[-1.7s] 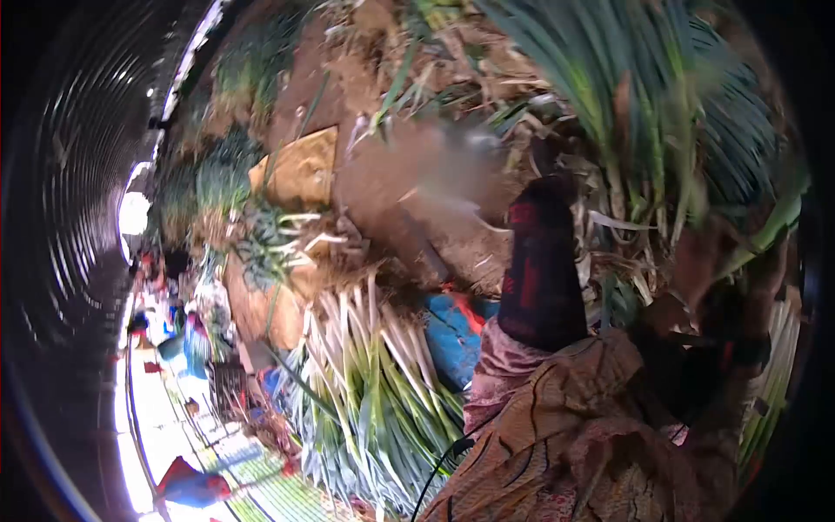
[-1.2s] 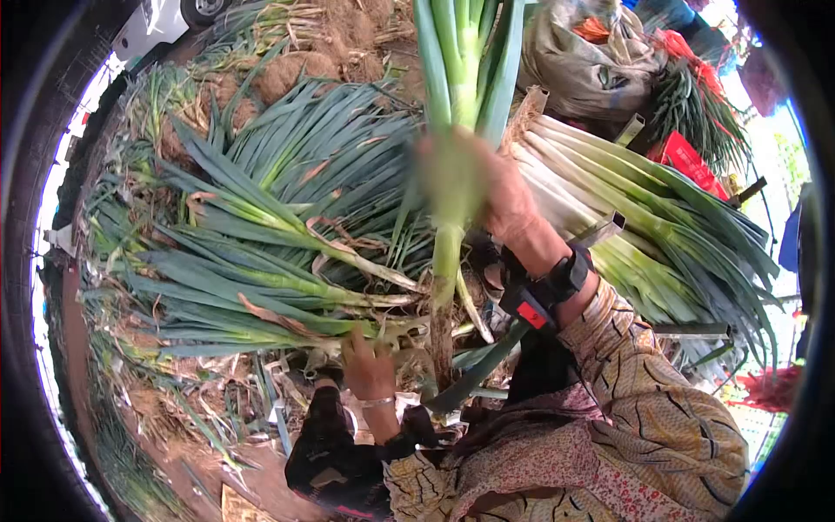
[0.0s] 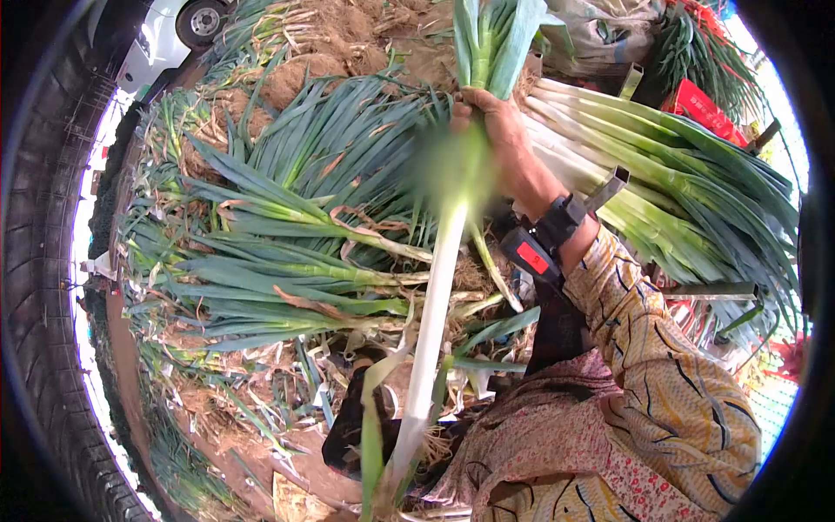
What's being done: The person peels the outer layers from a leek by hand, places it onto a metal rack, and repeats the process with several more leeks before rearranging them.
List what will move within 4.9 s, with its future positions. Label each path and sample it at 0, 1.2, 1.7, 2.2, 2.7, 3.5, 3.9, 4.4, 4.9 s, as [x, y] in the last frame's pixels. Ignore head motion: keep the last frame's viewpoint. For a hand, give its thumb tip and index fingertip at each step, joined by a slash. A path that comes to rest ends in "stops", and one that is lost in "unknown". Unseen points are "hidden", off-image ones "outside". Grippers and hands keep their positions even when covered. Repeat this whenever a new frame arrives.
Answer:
leek with long white stalk: [465, 170] [403, 167] [405, 190] [450, 165] [462, 158] [680, 159] [746, 233] [644, 172] [644, 172]
left hand: outside/[315, 517] [440, 213]/[425, 208] [398, 267]/[400, 270] [463, 217]/[434, 206] [400, 393]/[363, 388] [436, 424]/[381, 339] [337, 346]/[334, 330] [396, 333]/[378, 316] [416, 325]/[410, 323]
right hand: [467, 92]/[470, 91] [400, 142]/[390, 119] [415, 146]/[388, 150] [433, 103]/[428, 96] [462, 82]/[464, 82] unknown

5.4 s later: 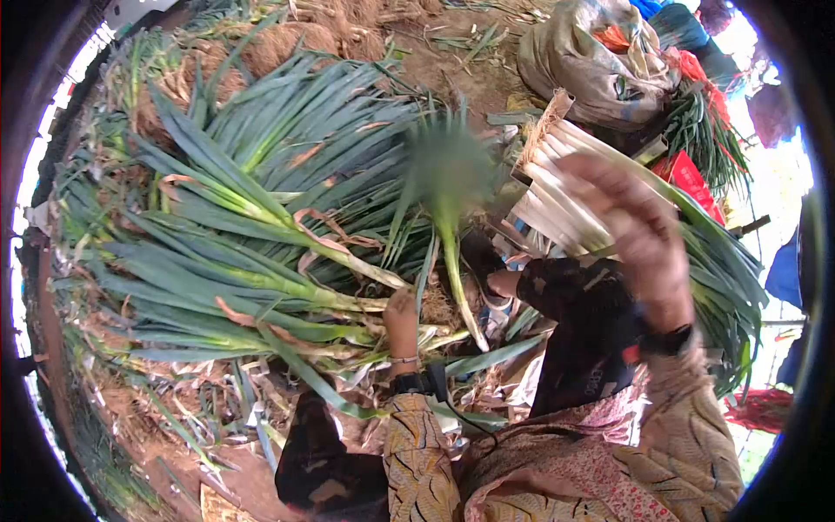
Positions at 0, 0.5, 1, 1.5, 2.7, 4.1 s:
leek with long white stalk: [280, 222] [286, 220] [378, 253] [555, 180] [575, 226] [616, 205]
left hand: [408, 297]/[406, 293] [354, 243]/[360, 251] [470, 365]/[460, 354] [488, 249]/[463, 245] [422, 339]/[390, 289] [554, 300]/[523, 281]
right hand: [611, 220]/[587, 164] [487, 176]/[475, 167] [417, 283]/[387, 264] [520, 179]/[489, 191] [585, 206]/[508, 140] [609, 178]/[579, 149]

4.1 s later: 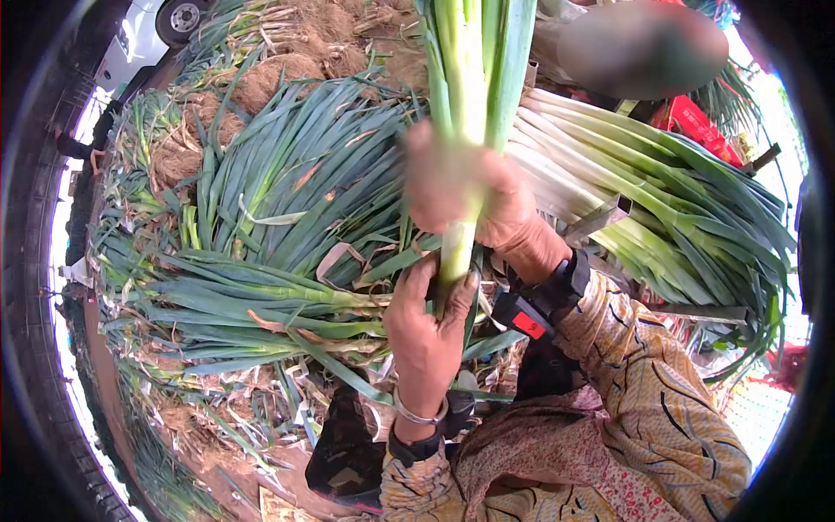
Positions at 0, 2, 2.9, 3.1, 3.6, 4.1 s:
leek with long white stalk: [463, 183] [503, 183] [613, 418] [629, 511] [670, 481] [792, 338]
left hand: [472, 279]/[442, 264] outside [352, 492]/[310, 481] [312, 460]/[279, 446] [293, 320]/[286, 302] [299, 347]/[276, 331]
right hand: [456, 158]/[416, 143] [520, 96]/[519, 98] [736, 143]/[729, 147] unknown

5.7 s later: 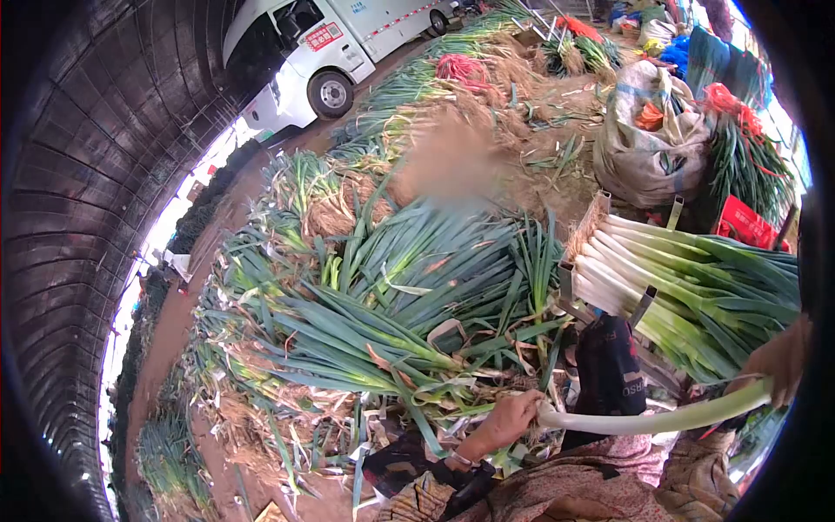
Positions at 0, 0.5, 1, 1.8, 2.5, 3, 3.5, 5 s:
leek with long white stalk: [724, 407] [799, 307] [729, 268] [717, 256] [670, 248] hidden hidden hidden
thick leek with broad leaves: [398, 342] [398, 342] [398, 342] [398, 342] [398, 342] [422, 353] [416, 360] [523, 252]
left hand: [535, 406]/[539, 393] [489, 383]/[484, 374] [511, 405]/[500, 394] [505, 414]/[501, 408] [491, 401]/[491, 398] [459, 359]/[453, 367] [459, 374]/[452, 375] [505, 312]/[493, 305]

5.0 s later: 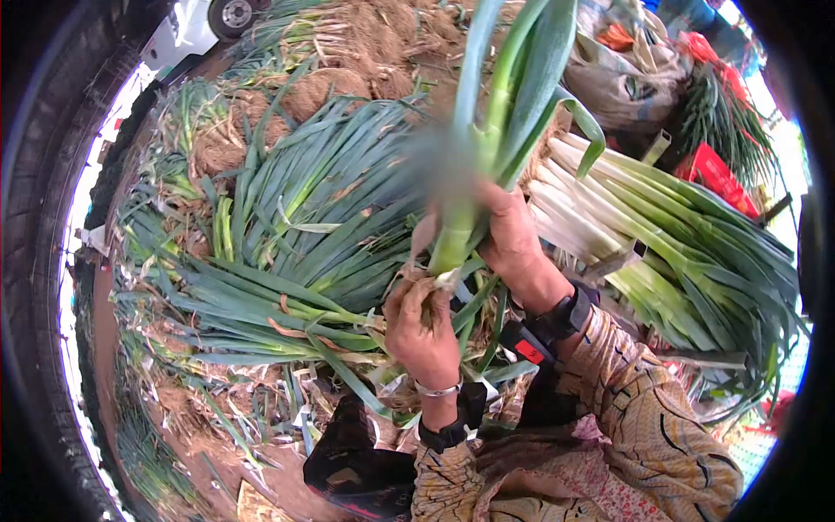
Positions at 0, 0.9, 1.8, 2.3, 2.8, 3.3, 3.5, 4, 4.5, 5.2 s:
thick leek with broad leaves: [472, 189] [435, 227] [247, 341] [259, 379] [220, 457] outside outside outside [278, 418] [468, 247]
left hand: [448, 290]/[427, 279] [364, 410]/[323, 361] [195, 349]/[206, 323] [235, 406]/[216, 387] [175, 482]/[165, 445] outside outside outside outside/[127, 459] [463, 471]/[450, 449]
right hand: [470, 179]/[453, 176] [435, 188]/[416, 186] [393, 349]/[401, 332] [375, 458]/[370, 441] [439, 468]/[412, 439] outside/[349, 505] [368, 505]/[356, 491] [475, 275]/[468, 287] [285, 511]/[252, 456] [441, 182]/[447, 200]

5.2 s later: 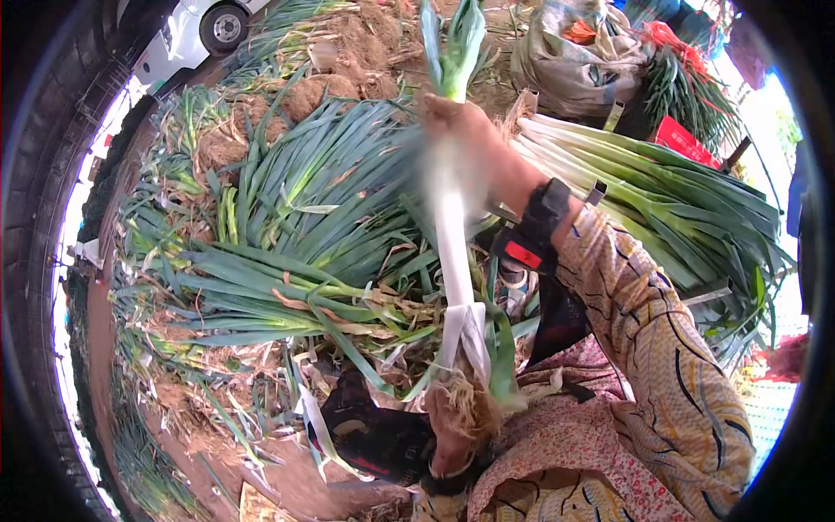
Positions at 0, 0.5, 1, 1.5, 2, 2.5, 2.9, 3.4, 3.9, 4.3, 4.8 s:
thick leek with broad leaves: [447, 150] [431, 102] outside [404, 64] [487, 79] [648, 104] [704, 150] [727, 204] [698, 169] [671, 176] [481, 163]
left hand: [468, 385]/[452, 362] [431, 389]/[369, 366] [435, 276]/[409, 230] [408, 359]/[418, 349] [413, 357]/[361, 328] [464, 374]/[442, 351] [515, 321]/[507, 292] [510, 328]/[503, 328] [331, 360]/[314, 345] [597, 291]/[570, 223] [528, 284]/[490, 257]
right hand: [426, 115]/[431, 127] [409, 47]/[429, 46] outside [361, 15]/[381, 5] [465, 25]/[486, 23] [678, 40]/[646, 28] [754, 111]/[732, 94] [772, 169]/[769, 113] [752, 143]/[712, 84] [726, 151]/[669, 104] [572, 129]/[550, 128]

